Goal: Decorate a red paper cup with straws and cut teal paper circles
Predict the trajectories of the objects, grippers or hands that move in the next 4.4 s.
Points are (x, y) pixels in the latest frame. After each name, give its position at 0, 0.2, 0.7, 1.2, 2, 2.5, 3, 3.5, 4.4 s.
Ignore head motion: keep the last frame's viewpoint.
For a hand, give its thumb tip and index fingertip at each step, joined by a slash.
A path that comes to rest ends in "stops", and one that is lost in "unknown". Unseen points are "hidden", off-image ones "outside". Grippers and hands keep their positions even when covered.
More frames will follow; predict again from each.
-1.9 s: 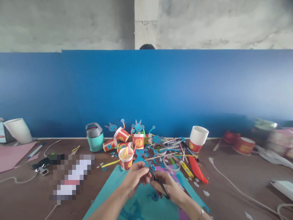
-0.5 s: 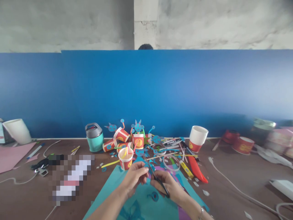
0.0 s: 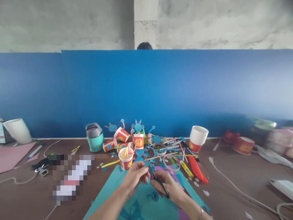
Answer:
black-handled scissors: (157, 179) (157, 179) (157, 179) (157, 179) (158, 179) (157, 179) (163, 174) (162, 173) (166, 172)
small teal paper circle: (147, 165) (148, 165) (147, 166) (147, 165) (147, 164) (148, 165) (149, 183) (151, 185) (155, 187)
teal paper piece with red drawings: (140, 159) (140, 159) (140, 159) (140, 159) (140, 159) (140, 159) (140, 159) (140, 159) (157, 164)
left hand: (151, 166)/(146, 171) (151, 166)/(146, 170) (151, 167)/(147, 170) (150, 167)/(146, 169) (150, 166)/(145, 170) (150, 166)/(145, 170) (155, 191)/(154, 190) (156, 189)/(158, 199) (148, 175)/(155, 171)
right hand: (147, 183)/(154, 184) (147, 183)/(154, 185) (147, 183)/(153, 185) (148, 183)/(154, 184) (149, 182)/(154, 184) (148, 182)/(154, 185) (153, 170)/(157, 175) (153, 171)/(156, 172) (159, 165)/(160, 166)

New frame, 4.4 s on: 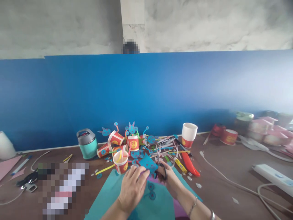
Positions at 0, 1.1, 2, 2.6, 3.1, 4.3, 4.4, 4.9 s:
black-handled scissors: (161, 170) (164, 165) (154, 163) (151, 180) (160, 169) (156, 166) (156, 165) (152, 169)
teal paper piece with red drawings: (149, 164) (144, 158) (136, 158) (131, 160) (134, 161) (139, 166) (139, 166) (139, 164)
left hand: (144, 175)/(150, 171) (147, 170)/(146, 170) (139, 165)/(138, 172) (144, 165)/(144, 177) (144, 166)/(143, 171) (139, 169)/(140, 175) (141, 170)/(141, 178) (143, 167)/(142, 181)
right hand: (154, 164)/(155, 165) (155, 165)/(158, 160) (156, 169)/(151, 162) (158, 179)/(147, 171) (153, 167)/(154, 162) (153, 169)/(152, 164) (153, 169)/(152, 164) (154, 177)/(149, 169)

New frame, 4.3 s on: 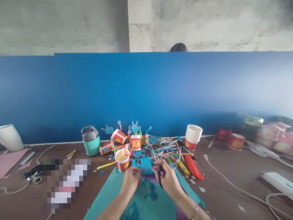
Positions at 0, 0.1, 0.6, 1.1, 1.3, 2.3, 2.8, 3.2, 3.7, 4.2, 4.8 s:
black-handled scissors: (158, 166) (158, 166) (154, 169) (162, 169) (157, 174) stops
teal paper piece with red drawings: (142, 166) (142, 165) (143, 163) (143, 155) (139, 152) (142, 157) stops
left hand: (141, 169)/(141, 174) (142, 170)/(142, 178) (144, 167)/(143, 181) (144, 163)/(142, 172) (141, 161)/(142, 168) (146, 166)/(143, 174) (146, 166)/(144, 174) (146, 166)/(144, 174) (146, 164)/(144, 173) (146, 164)/(146, 178) (146, 164)/(145, 175)
right hand: (154, 170)/(154, 165) (155, 170)/(154, 165) (155, 177)/(151, 170) (154, 168)/(155, 163) (150, 175)/(151, 171) (148, 176)/(151, 179) (149, 175)/(152, 178) (148, 175)/(152, 178) (146, 176)/(152, 179) stops

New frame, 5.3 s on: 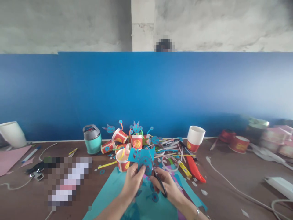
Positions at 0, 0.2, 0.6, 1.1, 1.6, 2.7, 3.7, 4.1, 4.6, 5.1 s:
teal paper piece with red drawings: (143, 159) (143, 159) (142, 158) (142, 159) (143, 160) (145, 163) stops
left hand: (148, 165)/(142, 174) (148, 164)/(143, 174) (147, 164)/(142, 173) (146, 163)/(141, 173) (147, 164)/(141, 173) (148, 168)/(145, 174) (148, 165)/(148, 172) (148, 165)/(148, 167) (147, 163)/(144, 161) (148, 166)/(144, 161)

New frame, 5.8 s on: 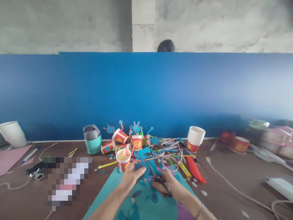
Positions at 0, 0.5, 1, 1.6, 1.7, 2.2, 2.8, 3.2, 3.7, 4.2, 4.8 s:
black-handled scissors: (157, 178) (160, 172) (156, 175) (156, 175) (156, 175) (158, 176) stops
teal paper piece with red drawings: (145, 166) (146, 159) (144, 162) (144, 162) (144, 162) (143, 163) (143, 164) (143, 163) (143, 162) (142, 161) (142, 160)
left hand: (147, 167)/(142, 161) (152, 172)/(152, 168) (148, 168)/(145, 177) (148, 167)/(144, 176) (148, 167)/(144, 176) (149, 168)/(146, 175) (150, 169)/(147, 174) (146, 166)/(143, 179) (147, 166)/(144, 176) (145, 165)/(143, 173) (143, 164)/(142, 171)
right hand: (150, 185)/(154, 184) (150, 176)/(155, 178) (149, 179)/(150, 163) (149, 178)/(151, 164) (149, 179)/(151, 164) (150, 180)/(151, 164) (152, 181)/(150, 167) (152, 179)/(151, 165) (152, 180)/(151, 166) (153, 181)/(151, 167) (154, 182)/(151, 167)

